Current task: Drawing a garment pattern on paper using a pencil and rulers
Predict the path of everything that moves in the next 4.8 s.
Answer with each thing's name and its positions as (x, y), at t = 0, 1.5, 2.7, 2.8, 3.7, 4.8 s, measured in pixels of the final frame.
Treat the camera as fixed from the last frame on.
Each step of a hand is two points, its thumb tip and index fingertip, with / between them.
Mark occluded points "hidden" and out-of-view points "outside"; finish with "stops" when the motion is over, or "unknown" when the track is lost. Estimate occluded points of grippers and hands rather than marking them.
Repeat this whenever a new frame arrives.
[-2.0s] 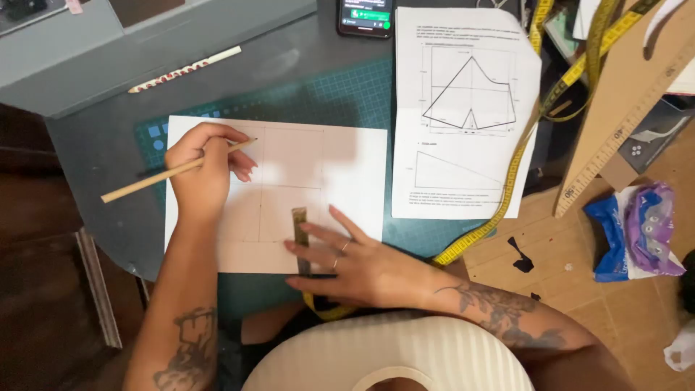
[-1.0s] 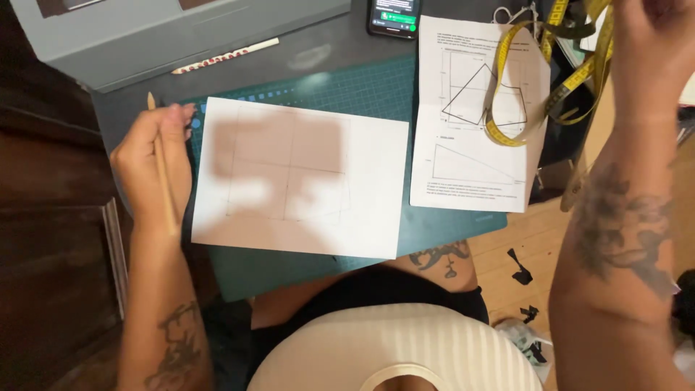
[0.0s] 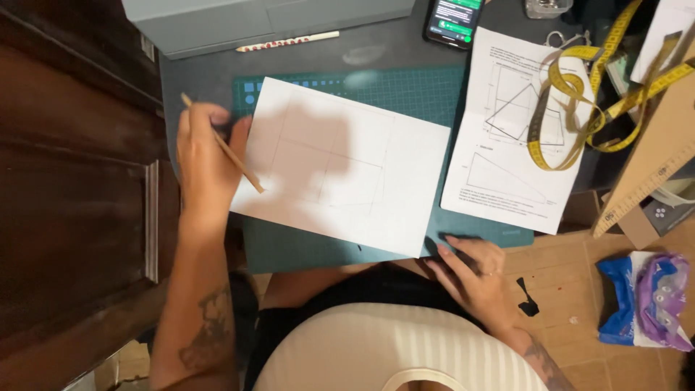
plain wooden pencil: (223, 143) (323, 265) (251, 315) (232, 344) (198, 368) (136, 380)
wooden triangular pattern ruler: (657, 136) outside (623, 375) outside (344, 245) (289, 268)
white drawing paper with pencil lines: (342, 165) (358, 166) (359, 156) stops
left hand: (244, 123)/(224, 120) (348, 243)/(308, 210) (327, 300)/(345, 269) (303, 332)/(337, 296) (245, 337)/(239, 307) (192, 353)/(184, 324)
right hand: (432, 262)/(441, 246) (675, 136)/outside (450, 270)/(439, 268) (417, 311)/(395, 299) (351, 327)/(348, 309) (425, 242)/(422, 176)

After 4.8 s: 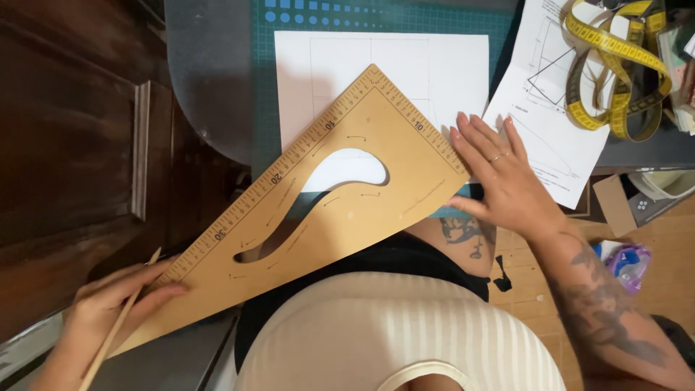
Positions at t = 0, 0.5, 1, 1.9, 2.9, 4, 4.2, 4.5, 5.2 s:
plain wooden pencil: (121, 320) (188, 304) (320, 215) (283, 134) (280, 149) (260, 139) (224, 121) (237, 119) (281, 133)
wooden triangular pattern ruler: (331, 201) (464, 151) outside (398, 142) (399, 128) (392, 141) (402, 128) (396, 137) (418, 117)
left hand: (182, 297)/(175, 266) (258, 258)/(234, 229) (346, 147)/(350, 122) (318, 116)/(308, 75) (311, 128)/(310, 81) (292, 118)/(286, 84) (262, 95)/(276, 75) (275, 97)/(288, 75) (314, 122)/(309, 75)
right hand: (444, 202)/(454, 131) (646, 193)/(613, 94) outside (405, 240)/(413, 177) (420, 242)/(420, 184) (424, 255)/(419, 196) (432, 246)/(432, 190) (424, 221)/(426, 200) (413, 222)/(432, 171)

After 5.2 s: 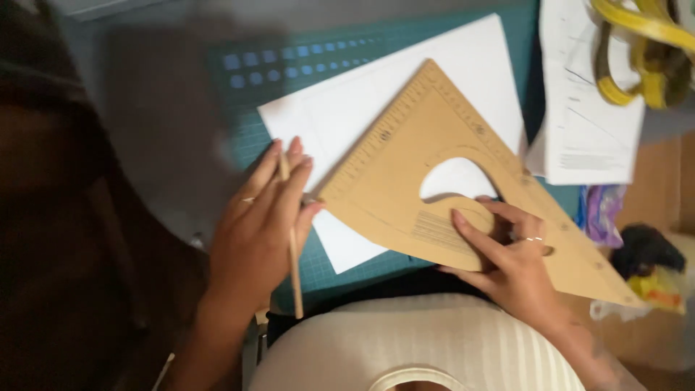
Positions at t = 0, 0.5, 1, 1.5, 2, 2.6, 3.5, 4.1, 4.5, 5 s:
plain wooden pencil: (292, 235) (284, 247) (285, 249) (283, 245) stops
wooden triangular pattern ruler: (451, 190) (431, 191) (441, 187) (441, 187) (398, 201) stops
left hand: (322, 204)/(310, 163) (324, 219)/(299, 177) (322, 218)/(305, 176) (319, 211)/(302, 172) (303, 202)/(293, 175) (301, 200)/(287, 175) stops
right hand: (446, 269)/(459, 218) (461, 273)/(451, 228) (475, 8)/outside (429, 147)/(433, 81) (424, 188)/(403, 134) (439, 176)/(409, 149) (436, 173)/(406, 151) stops

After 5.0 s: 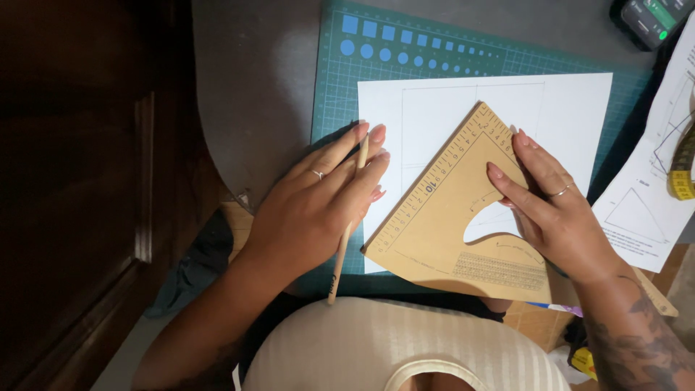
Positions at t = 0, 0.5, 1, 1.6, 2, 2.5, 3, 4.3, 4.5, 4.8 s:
plain wooden pencil: (349, 218) (349, 219) (349, 220) (323, 200) (416, 103) (419, 111) (404, 97) (421, 113) (427, 119) (428, 117)
left hand: (377, 181)/(383, 155) (377, 181)/(384, 156) (380, 182)/(384, 157) (409, 143)/(422, 131) (473, 80)/(439, 110) (480, 87)/(438, 109) (466, 66)/(449, 98) (477, 86)/(437, 108) (483, 91)/(442, 111) (483, 90)/(444, 111)

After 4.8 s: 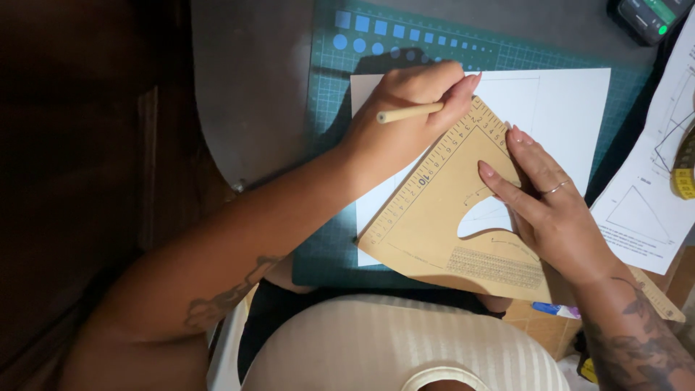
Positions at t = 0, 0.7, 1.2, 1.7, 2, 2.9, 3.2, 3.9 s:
plain wooden pencil: (417, 111) (370, 128) (356, 151) (294, 188) (330, 213) (354, 196) (353, 203) (379, 289)
wooden triangular pattern ruler: (475, 211) (468, 210) (474, 211) (557, 231) (619, 272) outside outside outside
left hand: (471, 83)/(432, 105) (414, 140)/(375, 163) (393, 176)/(348, 183) (366, 134)/(393, 133) (362, 162)/(368, 148) (381, 162)/(385, 145) (379, 170)/(385, 154) (373, 255)/(428, 263)
right hand: (505, 187)/(486, 168) (506, 198)/(487, 169) (502, 197)/(487, 167) (519, 198)/(494, 166) (520, 204)/(558, 148) (632, 280)/(633, 269) (580, 306)/(629, 271) outside

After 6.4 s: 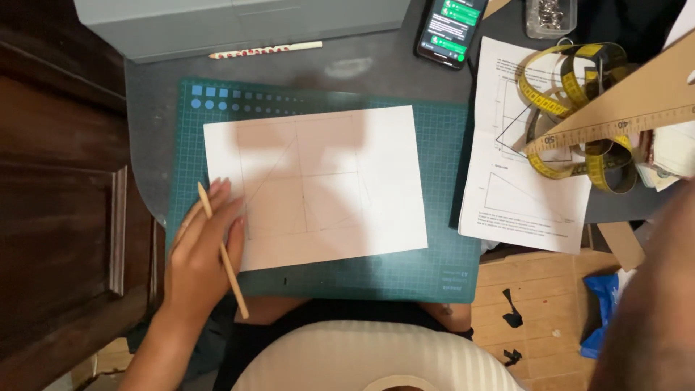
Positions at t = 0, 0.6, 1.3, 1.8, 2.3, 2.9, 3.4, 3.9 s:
plain wooden pencil: (223, 251) (219, 191) (182, 161) (242, 151) (241, 150) (242, 148) (236, 148) (238, 137)
wooden triangular pattern ruler: (646, 98) (646, 98) (646, 98) (646, 98) (646, 98) (646, 98) outside (683, 82)
left hand: (242, 216)/(243, 202) (238, 173)/(218, 143) (164, 121)/(258, 113) (279, 133)/(302, 138) (279, 134)/(300, 138) (279, 136)/(301, 137) (279, 136)/(301, 136) (275, 125)/(297, 130)

